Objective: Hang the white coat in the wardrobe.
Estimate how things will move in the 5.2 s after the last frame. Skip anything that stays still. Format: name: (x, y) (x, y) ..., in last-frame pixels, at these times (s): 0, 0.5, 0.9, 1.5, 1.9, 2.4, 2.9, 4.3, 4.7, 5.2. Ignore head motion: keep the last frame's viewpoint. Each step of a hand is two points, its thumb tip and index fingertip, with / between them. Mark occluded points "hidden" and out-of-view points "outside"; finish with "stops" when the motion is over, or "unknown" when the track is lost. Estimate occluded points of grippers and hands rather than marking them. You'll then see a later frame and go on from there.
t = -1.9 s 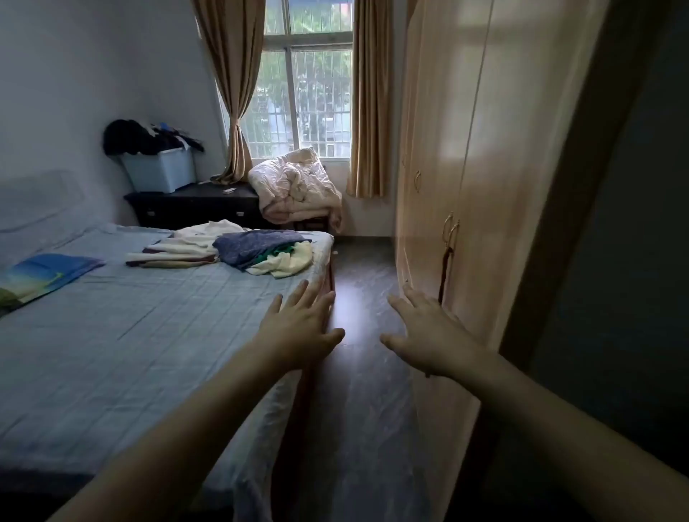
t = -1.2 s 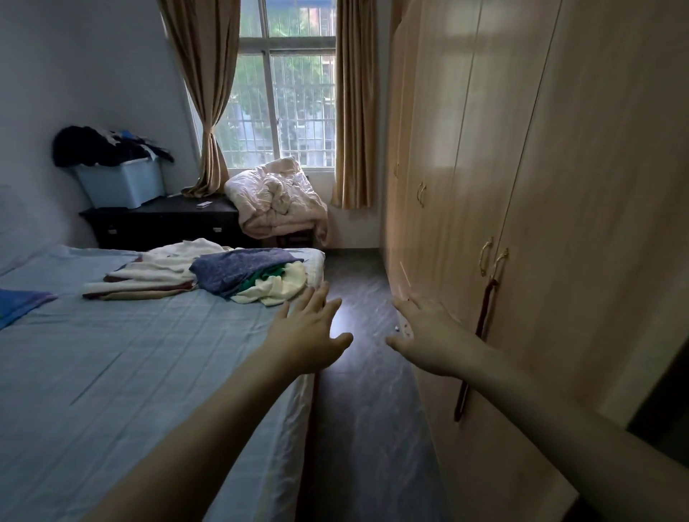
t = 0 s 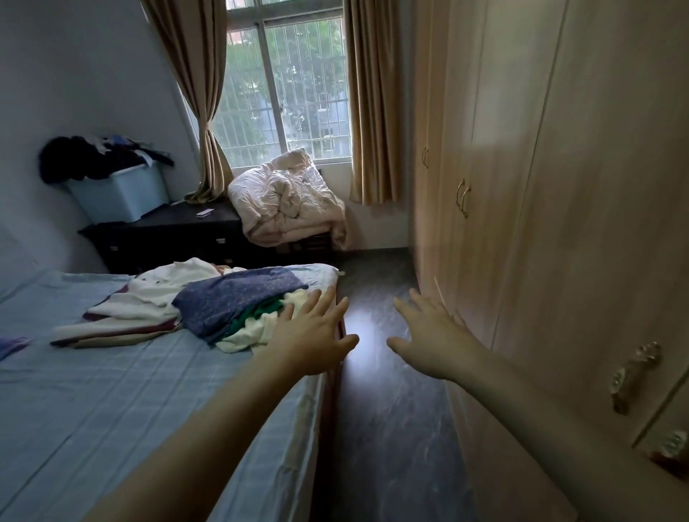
left hand: (357, 331)/(346, 291) (338, 235)/(330, 215) (349, 216)/(343, 202) (369, 187)/(363, 177) (363, 182)/(358, 174) (357, 165)/(353, 158) (358, 160)/(353, 154) (276, 166)/(266, 164) (250, 179)/(238, 178) (241, 189)/(229, 190)
right hand: (388, 334)/(395, 292) (357, 237)/(371, 215) (364, 215)/(375, 198) (378, 185)/(382, 173) (373, 179)/(377, 171) (365, 163)/(369, 156) (365, 157)/(368, 151) (281, 158)/(274, 154) (252, 169)/(241, 166) (237, 180)/(223, 179)

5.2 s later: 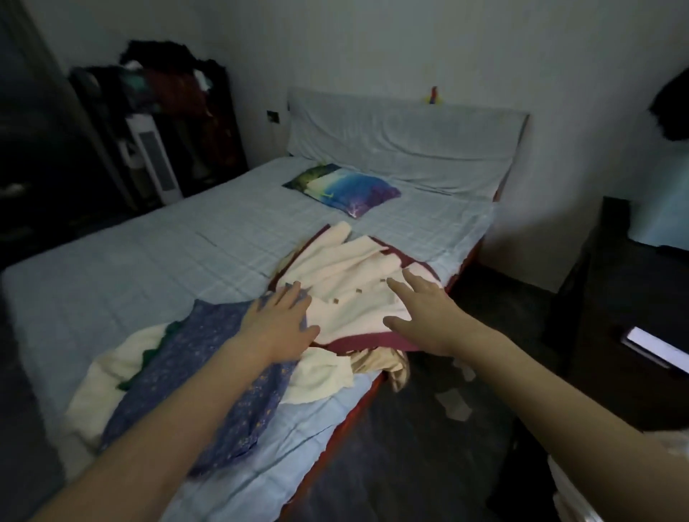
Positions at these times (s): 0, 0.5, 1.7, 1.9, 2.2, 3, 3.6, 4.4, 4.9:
white coat on purple hanger: (353, 288) (353, 288) (353, 288) (353, 288) (347, 276) (341, 288) (352, 273) (363, 157) (289, 112)
blue floral garment: (210, 382) (210, 382) (210, 382) (210, 382) (222, 381) (186, 434) (198, 392) hidden hidden
left hand: (318, 323)/(310, 288) (275, 290)/(263, 269) (316, 289)/(307, 284) (310, 297)/(309, 288) (298, 313)/(301, 298) (257, 360)/(250, 361) (279, 311)/(276, 315) (338, 118)/(336, 98) (258, 35)/(266, 6)
right hand: (382, 316)/(388, 273) (331, 276)/(329, 247) (329, 290)/(322, 285) (338, 316)/(326, 304) (319, 329)/(325, 324) (306, 339)/(316, 321) (325, 309)/(333, 295) (397, 130)/(393, 123) (330, 59)/(320, 36)

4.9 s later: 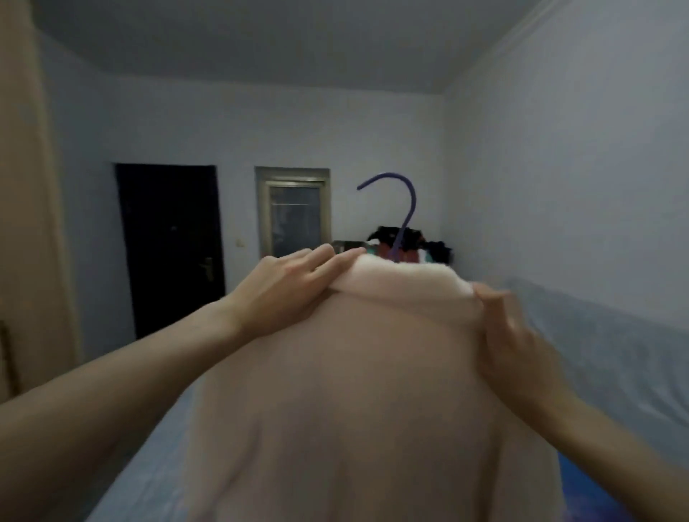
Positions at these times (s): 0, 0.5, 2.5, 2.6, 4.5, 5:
white coat on purple hanger: (371, 398) (10, 434) hidden hidden hidden hidden
left hand: (328, 287)/(357, 248) outside unknown
right hand: (486, 330)/(467, 291) (138, 308)/(144, 292) unknown

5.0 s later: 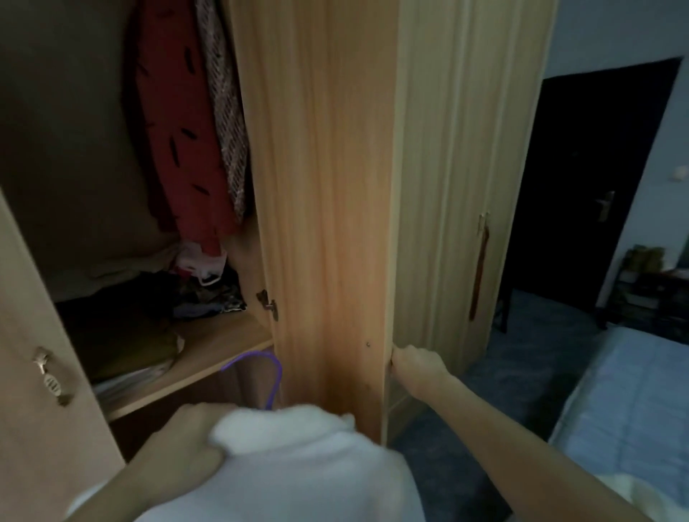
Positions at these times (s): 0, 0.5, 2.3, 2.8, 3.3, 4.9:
white coat on purple hanger: hidden (245, 490) hidden hidden hidden (98, 155)
right-hinged wooden wardrobe door: (267, 171) (248, 119) stops
left-hinged wooden wardrobe door: (32, 377) (32, 377) hidden hidden hidden outside

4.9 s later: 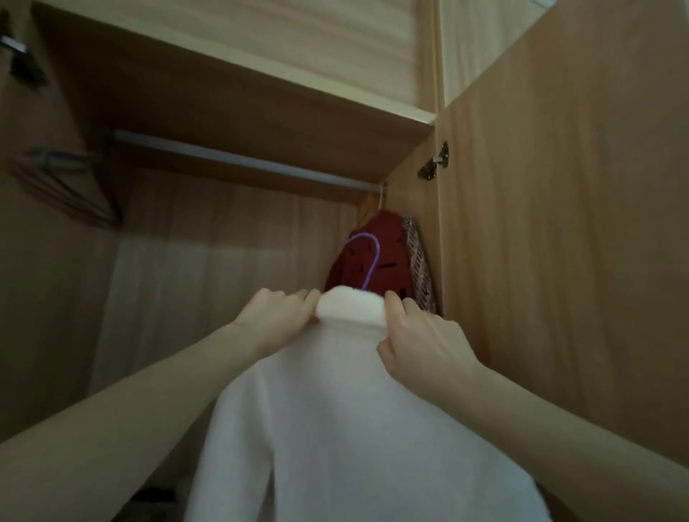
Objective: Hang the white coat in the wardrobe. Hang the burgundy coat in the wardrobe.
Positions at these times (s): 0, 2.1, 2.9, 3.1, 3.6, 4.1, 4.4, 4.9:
white coat on purple hanger: (355, 425) (373, 298) (357, 343) (357, 343) (357, 343) (357, 343) hidden hidden
left hand: (298, 311)/(308, 297) (355, 240)/(342, 231) (344, 413)/(349, 378) (325, 441)/(330, 400) (380, 507)/(384, 441) unknown
right hand: (385, 330)/(385, 291) (371, 232)/(373, 212) (369, 440)/(378, 392) (367, 452)/(383, 404) outside/(434, 486) unknown

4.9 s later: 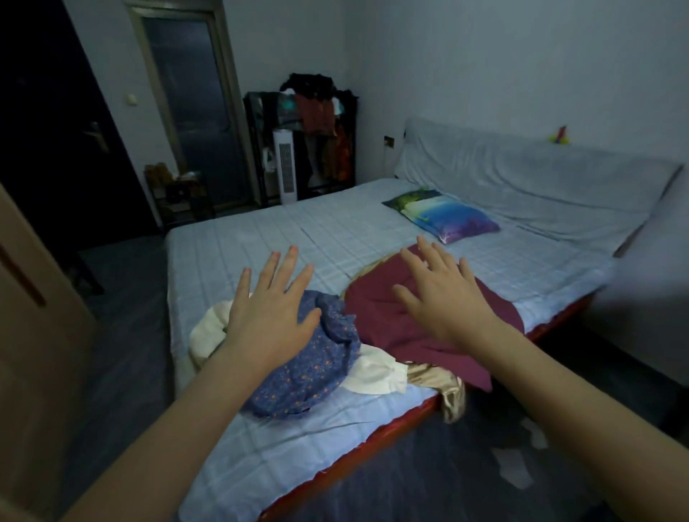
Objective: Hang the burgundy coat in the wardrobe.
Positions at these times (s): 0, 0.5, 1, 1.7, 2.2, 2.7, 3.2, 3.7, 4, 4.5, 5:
burgundy coat on green hanger: (425, 317) (425, 317) (425, 317) (425, 317) (414, 308) (410, 317) (419, 313) (415, 286) (377, 253) (318, 154) (270, 117)
left hand: (319, 306)/(309, 261) (353, 268)/(347, 238) (355, 248)/(352, 234) (369, 292)/(359, 285) (373, 313)/(365, 320) (368, 333)/(352, 343) (393, 322)/(376, 326) (383, 276)/(382, 269) (355, 217)/(355, 212) (308, 104)/(312, 93) (184, 78)/(186, 53)
right hand: (396, 284)/(405, 246) (392, 261)/(398, 234) (372, 252)/(375, 232) (385, 271)/(377, 258) (367, 295)/(354, 292) (365, 312)/(348, 305) (378, 295)/(367, 296) (381, 245)/(372, 245) (373, 194)/(369, 192) (339, 104)/(345, 104) (243, 76)/(252, 80)

